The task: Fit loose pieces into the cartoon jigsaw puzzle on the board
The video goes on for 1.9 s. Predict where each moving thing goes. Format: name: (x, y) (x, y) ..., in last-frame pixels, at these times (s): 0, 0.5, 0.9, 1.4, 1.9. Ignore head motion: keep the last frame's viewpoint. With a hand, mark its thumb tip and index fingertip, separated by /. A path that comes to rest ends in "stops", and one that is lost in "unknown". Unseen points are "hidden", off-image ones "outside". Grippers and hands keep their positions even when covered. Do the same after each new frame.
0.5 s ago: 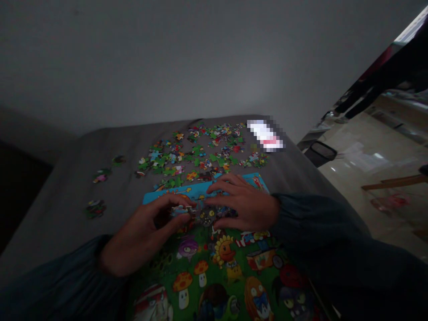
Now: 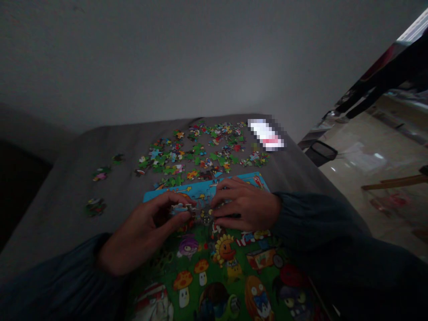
small cluster of joined grey-blue jigsaw pieces: (183, 210) (183, 207) (183, 206) (187, 209) (195, 212)
left hand: (193, 212)/(191, 208) (190, 202)/(189, 200) (189, 202)/(190, 192) (191, 206)/(193, 193) (198, 213)/(203, 200)
right hand: (216, 226)/(214, 220) (217, 228)/(216, 226) (217, 229)/(217, 228) (215, 228)/(214, 225) (206, 219)/(195, 199)

